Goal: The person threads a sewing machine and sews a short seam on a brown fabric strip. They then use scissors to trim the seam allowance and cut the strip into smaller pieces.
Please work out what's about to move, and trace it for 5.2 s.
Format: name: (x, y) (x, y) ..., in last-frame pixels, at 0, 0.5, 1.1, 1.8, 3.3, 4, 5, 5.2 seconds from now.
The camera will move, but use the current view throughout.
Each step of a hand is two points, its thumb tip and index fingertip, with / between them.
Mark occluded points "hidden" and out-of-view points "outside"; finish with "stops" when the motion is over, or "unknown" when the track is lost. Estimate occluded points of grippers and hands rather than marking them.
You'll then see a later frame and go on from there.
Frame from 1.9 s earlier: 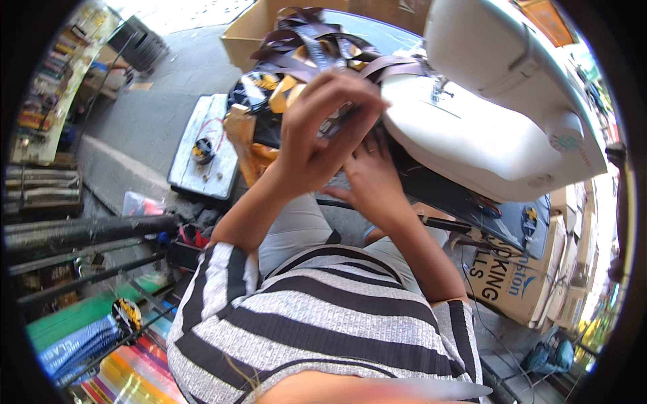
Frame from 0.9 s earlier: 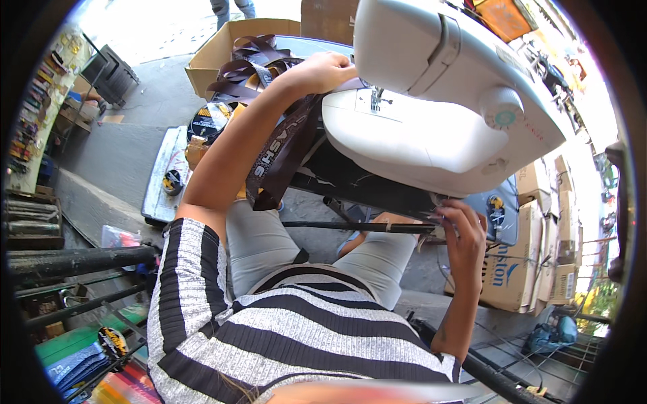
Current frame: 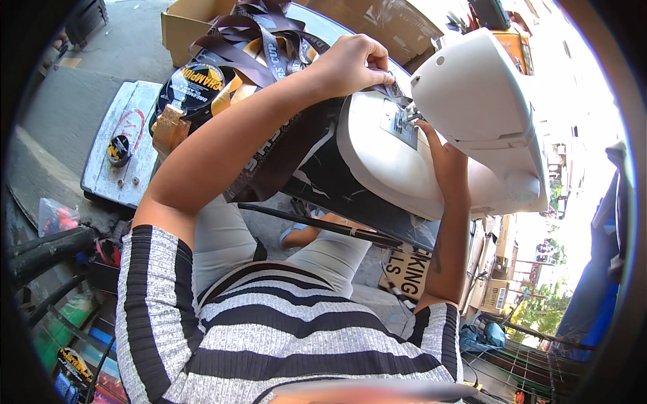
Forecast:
red and blue thread snips: hidden hidden hidden hidden (493, 205) (475, 176) (488, 263) (405, 276)
round medal with brown lanyard: hidden hidden hidden hidden hidden hidden (338, 91) (329, 129)
left hand: (391, 79)/(384, 75) (391, 83)/(382, 73) (391, 81)/(382, 72) (387, 81)/(379, 74) (369, 119)/(372, 85) (405, 223)/(413, 166) (329, 108)/(324, 85) (291, 129)/(297, 118)
right hand: (423, 124)/(430, 115) (424, 113)/(426, 100) (422, 114)/(426, 102) (420, 114)/(425, 102) (483, 192)/(493, 196) (475, 171)/(480, 168) (467, 246)/(480, 232) (380, 259)/(387, 244)

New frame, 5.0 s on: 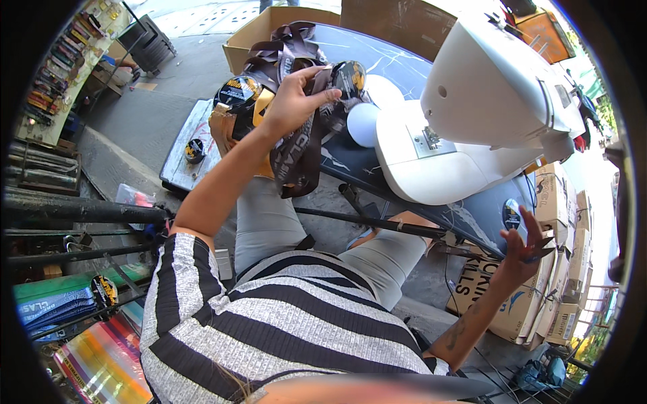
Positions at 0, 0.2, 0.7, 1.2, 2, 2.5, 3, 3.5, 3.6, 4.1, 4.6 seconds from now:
red and blue thread snips: (539, 250) (427, 251) (347, 189) (337, 217) (311, 212) (310, 206) (304, 184) (301, 180) (301, 180) (300, 181) (346, 184)
round medal with brown lanyard: hidden hidden (296, 114) (288, 113) (286, 111) (283, 115) (280, 116) (281, 114) (282, 113) (283, 114) (285, 133)
round medal with brown lanyard: hidden hidden (310, 115) (304, 117) (304, 117) (299, 119) (296, 119) (298, 118) (298, 118) (300, 118) hidden
round medal with brown lanyard: hidden hidden (321, 116) (315, 117) (314, 116) (310, 118) (307, 119) (308, 118) (309, 117) (310, 117) hidden
round medal with brown lanyard: (348, 80) (344, 110) (339, 115) (338, 115) (338, 116) (334, 117) stops
left hand: (341, 94)/(338, 78) (309, 112)/(316, 105) (287, 143)/(281, 99) (296, 154)/(294, 123) (292, 160)/(291, 128) (291, 162)/(286, 130) (287, 162)/(287, 134) (286, 163)/(288, 132) (286, 163)/(288, 133) (286, 163)/(287, 133) (263, 182)/(265, 141)
right hand: (512, 227)/(527, 211) (400, 231)/(403, 210) (354, 195)/(341, 169) (332, 211)/(322, 177) (312, 221)/(304, 168) (301, 213)/(302, 188) (312, 176)/(287, 178) (310, 170)/(286, 177) (310, 169)/(287, 177) (310, 166)/(286, 176) (316, 206)/(328, 169)

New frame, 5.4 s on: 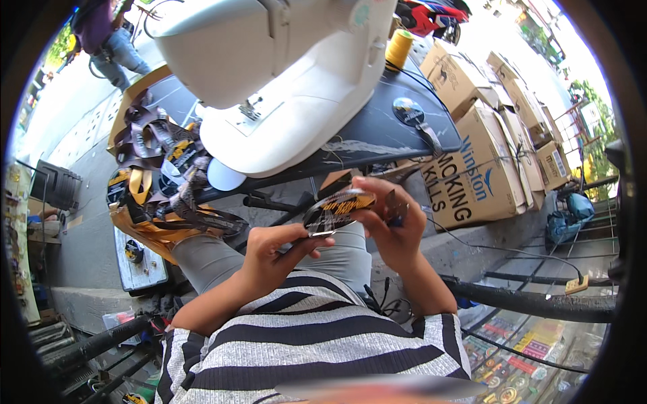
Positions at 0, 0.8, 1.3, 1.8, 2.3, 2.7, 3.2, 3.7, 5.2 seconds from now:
red and blue thread snips: (396, 210) (465, 105) (202, 227) (204, 223) (203, 218) (200, 216) (199, 213) (198, 212) (209, 218)
round medal with brown lanyard: (339, 210) (400, 118) stops
round medal with brown lanyard: hidden (165, 182) (157, 188) (155, 191) (155, 191) (154, 195) (152, 198) (152, 198) (146, 203)
round medal with brown lanyard: hidden (170, 171) (164, 180) (164, 183) (166, 185) (166, 183) (167, 185) (168, 184) (179, 167)
round medal with brown lanyard: (184, 157) (184, 157) (179, 163) (176, 168) (176, 170) (175, 167) (173, 168) (172, 168) (163, 163)
left hand: (321, 243)/(328, 234) (171, 208)/(172, 216) (177, 203)/(173, 207) (179, 218)/(171, 216) (180, 215)/(175, 193) (181, 215)/(170, 197) (182, 216)/(167, 197) (182, 216)/(167, 196) (172, 222)/(158, 206)
right hand: (355, 213)/(361, 178) (453, 98)/(455, 93) (201, 213)/(193, 237) (200, 209)/(195, 232) (201, 207)/(193, 227) (199, 210)/(191, 221) (199, 207)/(193, 223) (199, 210)/(194, 224) (207, 209)/(201, 227)

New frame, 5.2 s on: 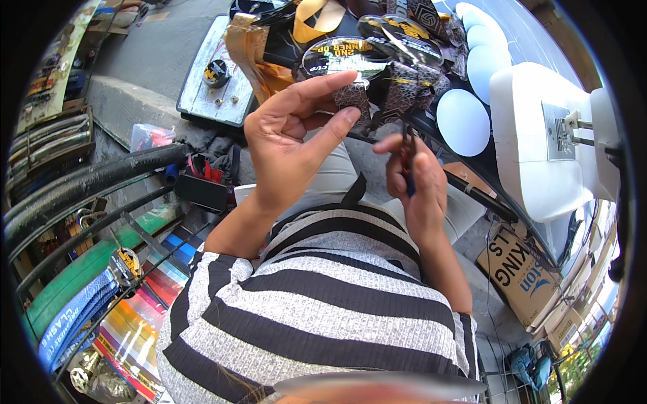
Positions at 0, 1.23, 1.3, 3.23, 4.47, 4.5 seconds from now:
red and blue thread snips: (408, 157) (525, 272) (525, 272) (439, 169) (397, 135) (397, 135)
round medal with brown lanyard: (339, 61) (518, 262) (518, 262) (575, 237) stops
round medal with brown lanyard: (389, 40) (389, 40) (389, 40) (389, 40) (366, 47) (367, 46)
round medal with brown lanyard: (409, 30) hidden hidden hidden (379, 39) (381, 39)
left hand: (353, 115)/(346, 74) (452, 287)/(515, 204) (453, 286)/(515, 204) (387, 115)/(379, 78) (362, 98)/(353, 76) (362, 95)/(354, 70)
right hand: (423, 152)/(380, 148) (508, 267)/(510, 261) (507, 266)/(510, 261) (425, 173)/(424, 135) (416, 131)/(367, 123) (417, 130)/(368, 122)

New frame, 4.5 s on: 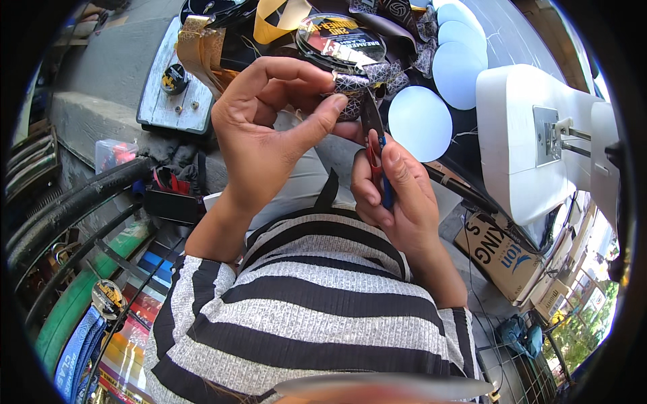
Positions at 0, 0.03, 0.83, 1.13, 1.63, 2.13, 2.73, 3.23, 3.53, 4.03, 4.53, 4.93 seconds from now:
red and blue thread snips: (375, 143) (375, 144) (359, 134) (354, 130) (359, 142) (418, 222) (466, 283) (465, 277) (464, 279) (456, 289) (439, 269) (420, 260)
round medal with brown lanyard: (337, 44) (339, 43) (312, 36) (309, 35) (304, 37) (358, 253) (420, 263) (412, 267) (411, 268) (421, 264) (368, 315) (303, 280)
round medal with brown lanyard: (354, 36) (356, 35) (346, 33) (345, 33) stops
left hand: (335, 105)/(325, 81) (335, 102)/(325, 74) (322, 94)/(313, 57) (323, 97)/(314, 62) (313, 101)/(304, 61) (337, 284)/(380, 267) (443, 278)/(473, 243) (449, 276)/(470, 251) (450, 271)/(472, 250) (436, 271)/(467, 246) (393, 290)/(461, 242) (376, 237)/(421, 174)
right hand: (396, 140)/(341, 130) (397, 139)/(341, 129) (377, 128)/(327, 122) (374, 123)/(321, 118) (383, 145)/(328, 135) (375, 283)/(387, 186) (412, 271)/(441, 264) (412, 268)/(437, 262) (409, 269)/(436, 263) (408, 278)/(436, 264) (415, 294)/(442, 245) (384, 271)/(433, 250)

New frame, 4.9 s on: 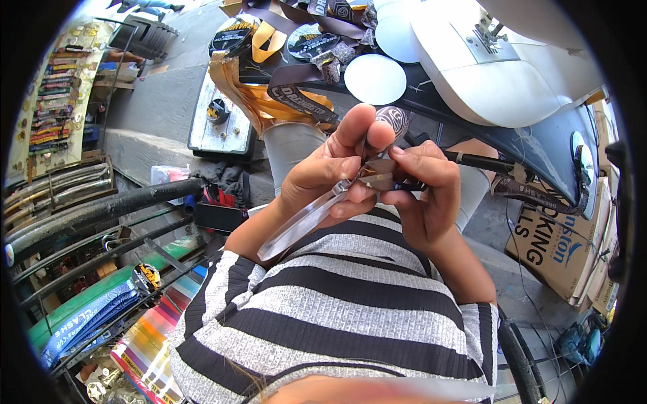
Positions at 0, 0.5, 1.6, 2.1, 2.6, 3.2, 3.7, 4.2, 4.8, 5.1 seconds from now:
red and blue thread snips: (392, 178) (395, 180) (431, 217) (456, 190) (447, 171) (439, 168) (442, 172) (436, 173) (449, 175) (438, 175)
round medal with brown lanyard: (300, 224) (304, 229) (389, 190) (390, 190) (397, 198) (400, 198) (401, 203) (401, 202) (401, 202) (398, 198)
left hand: (347, 163)/(366, 102) (343, 168)/(378, 115) (382, 182)/(408, 113) (384, 182)/(412, 115) (391, 195)/(424, 126) (394, 197)/(431, 126) (394, 200)/(429, 129) (395, 200)/(431, 132) stops
right hand: (367, 201)/(392, 155) (370, 202)/(393, 163) (397, 220)/(411, 152) (409, 227)/(434, 153) (422, 198)/(442, 146) (424, 194)/(447, 146) (424, 205)/(447, 152) (420, 202)/(440, 155) (425, 204)/(448, 154) (421, 202)/(444, 151)

